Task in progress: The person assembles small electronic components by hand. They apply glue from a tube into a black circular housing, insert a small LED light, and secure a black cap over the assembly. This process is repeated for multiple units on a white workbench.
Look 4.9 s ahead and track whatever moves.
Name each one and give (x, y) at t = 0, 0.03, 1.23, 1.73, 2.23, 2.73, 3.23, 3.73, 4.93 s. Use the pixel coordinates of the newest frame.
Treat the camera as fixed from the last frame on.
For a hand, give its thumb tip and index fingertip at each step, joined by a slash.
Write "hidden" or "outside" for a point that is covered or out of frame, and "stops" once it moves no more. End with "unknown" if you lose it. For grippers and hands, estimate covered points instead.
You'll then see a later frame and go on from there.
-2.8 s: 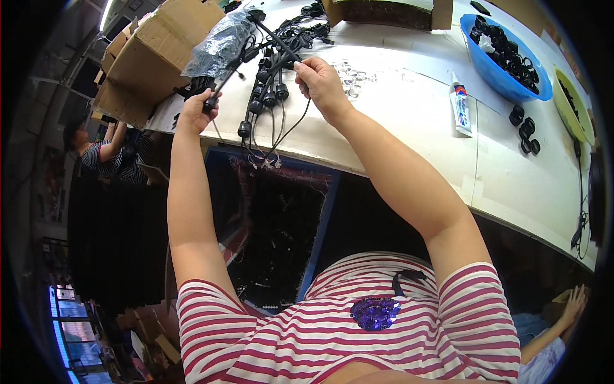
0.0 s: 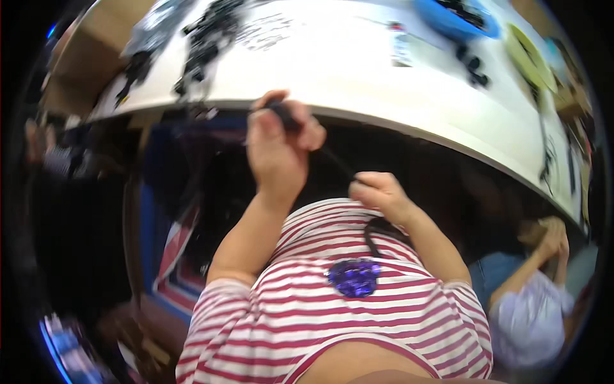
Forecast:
black gooseneck lamp with cable: (309, 139) (304, 141) (290, 130) (290, 127) (266, 116) (252, 133) (212, 113) (356, 143) (342, 175)
left hand: (240, 120)/(280, 89) (237, 121)/(274, 91) (291, 136)/(302, 132) (234, 112)/(256, 80) (211, 97)/(237, 73) (185, 146)/(204, 104) (126, 134)/(152, 79) (356, 156)/(358, 130) (341, 169)/(334, 175)
right hand: (353, 188)/(354, 199) (349, 189)/(349, 199) (318, 177)/(322, 127) (343, 180)/(340, 180) (343, 176)/(341, 171) (354, 176)/(352, 172) (355, 179)/(354, 173) (346, 149)/(343, 119) (362, 179)/(364, 176)

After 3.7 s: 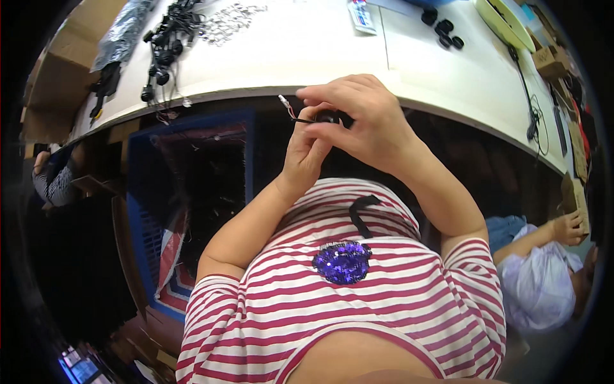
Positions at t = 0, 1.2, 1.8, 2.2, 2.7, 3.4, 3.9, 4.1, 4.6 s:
black gooseneck lamp with cable: (328, 119) (320, 153) (319, 164) (329, 170) (346, 172) (345, 142) (352, 147) (345, 146) (338, 144)
left hand: (331, 132)/(330, 106) (317, 148)/(312, 155) (310, 162)/(308, 167) (315, 171)/(314, 170) (320, 159)/(323, 157) (341, 143)/(331, 146) (334, 146)/(332, 150) (332, 138)/(332, 145) (325, 138)/(325, 143)
right hand: (317, 126)/(310, 95) (341, 155)/(343, 152) (328, 168)/(329, 167) (336, 169)/(336, 172) (336, 153)/(332, 157) (355, 146)/(354, 139) (351, 151)/(349, 143) (348, 148)/(346, 142) (343, 144)/(337, 136)

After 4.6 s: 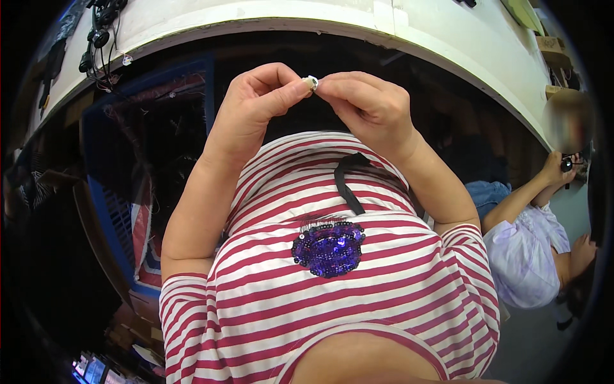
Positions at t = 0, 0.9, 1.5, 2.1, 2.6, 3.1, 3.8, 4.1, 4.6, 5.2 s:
black gooseneck lamp with cable: (321, 92) (239, 68) (259, 50) (291, 103) (271, 79) (275, 89) (274, 92) (273, 91) (301, 87) (280, 109)
white glue tube: outside outside outside (363, 59) (340, 93) (332, 108) (330, 114) (326, 113) (428, 101) (443, 142)
left hand: (305, 84)/(305, 90) (281, 68)/(267, 63) (305, 49)/(299, 38) (335, 113)/(329, 102) (327, 80)/(322, 60) (324, 97)/(320, 81) (321, 101)/(318, 87) (317, 102)/(314, 87) (310, 100)/(307, 68) (322, 114)/(299, 122)
right hand: (327, 92)/(321, 82) outside outside (359, 45)/(350, 54) (331, 74)/(348, 81) (318, 89)/(339, 95) (316, 90)/(338, 97) (312, 89)/(332, 97) (410, 45)/(393, 79) (414, 88)/(424, 141)

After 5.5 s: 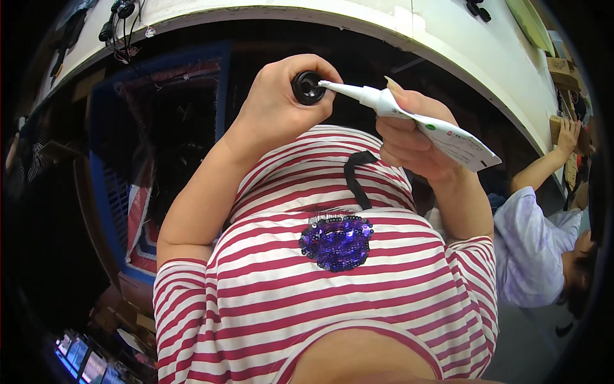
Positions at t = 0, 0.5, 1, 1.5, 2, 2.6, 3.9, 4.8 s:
black gooseneck lamp with cable: (308, 87) (303, 92) (303, 90) (304, 89) (291, 81) (290, 81) (298, 51) (298, 48)
white glue tube: (427, 127) (369, 123) (356, 119) (357, 119) (414, 115) (385, 121) outside outside
left hand: (336, 98)/(329, 88) (353, 109)/(350, 92) (345, 103)/(346, 96) (344, 106)/(343, 99) (335, 110)/(334, 81) (319, 106)/(325, 83) (318, 63)/(309, 30) (312, 35)/outside
right hand: (400, 80)/(405, 123) (364, 100)/(362, 104) (348, 93)/(355, 102) (348, 92)/(357, 103) (400, 66)/(381, 90) (346, 77)/(337, 105) outside (298, 117)/(294, 106)

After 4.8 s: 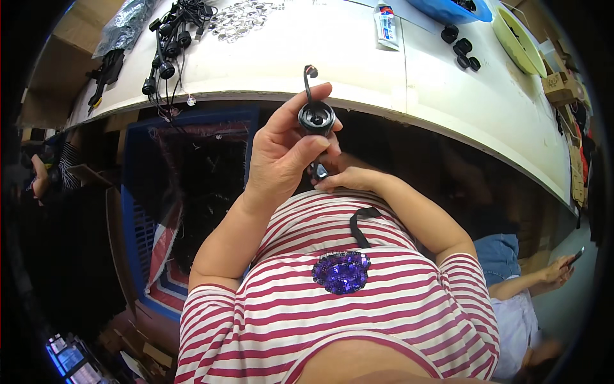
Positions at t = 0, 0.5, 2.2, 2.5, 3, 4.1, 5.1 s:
black gooseneck lamp with cable: (317, 130) (318, 129) (249, 122) (246, 120) (290, 105) (352, 123) (364, 139)
small clear lens: hidden hidden (257, 26) (270, 40) (312, 57) (356, 117) (372, 134)
black ring cap: hidden hidden hidden hidden hidden (460, 60) (398, 124)
left hand: (325, 140)/(323, 88) (330, 136)/(325, 83) (240, 142)/(271, 108) (236, 141)/(266, 103) (283, 117)/(310, 106) (355, 138)/(363, 122) (364, 153)/(371, 139)
right hand: (318, 184)/(314, 173) (308, 178)/(315, 182) (259, 33)/(262, 26) (274, 43)/(276, 39) (314, 62)/(318, 53) (460, 63)/(465, 58) (407, 134)/(400, 104)

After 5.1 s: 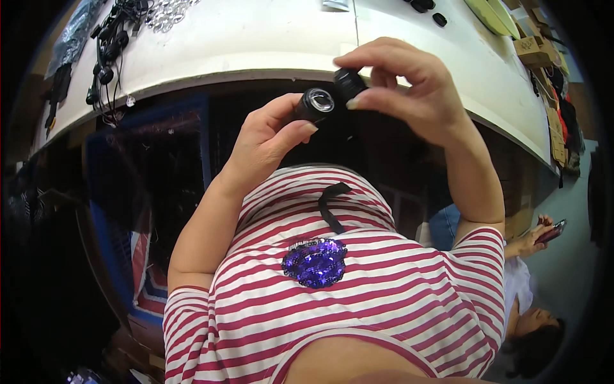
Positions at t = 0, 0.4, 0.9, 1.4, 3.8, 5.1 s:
black gooseneck lamp with cable: (312, 108) (295, 127) (286, 132) (286, 132) (517, 65) (488, 40)
black ring cap: (349, 84) (315, 114) (318, 121) (320, 113) hidden (469, 3)
left hand: (313, 123)/(321, 107) (312, 136)/(317, 117) (318, 146)/(324, 127) (322, 139)/(318, 115) unknown
right hand: (361, 94)/(349, 61) (326, 131)/(329, 96) (326, 151)/(333, 106) (325, 133)/(340, 106) unknown

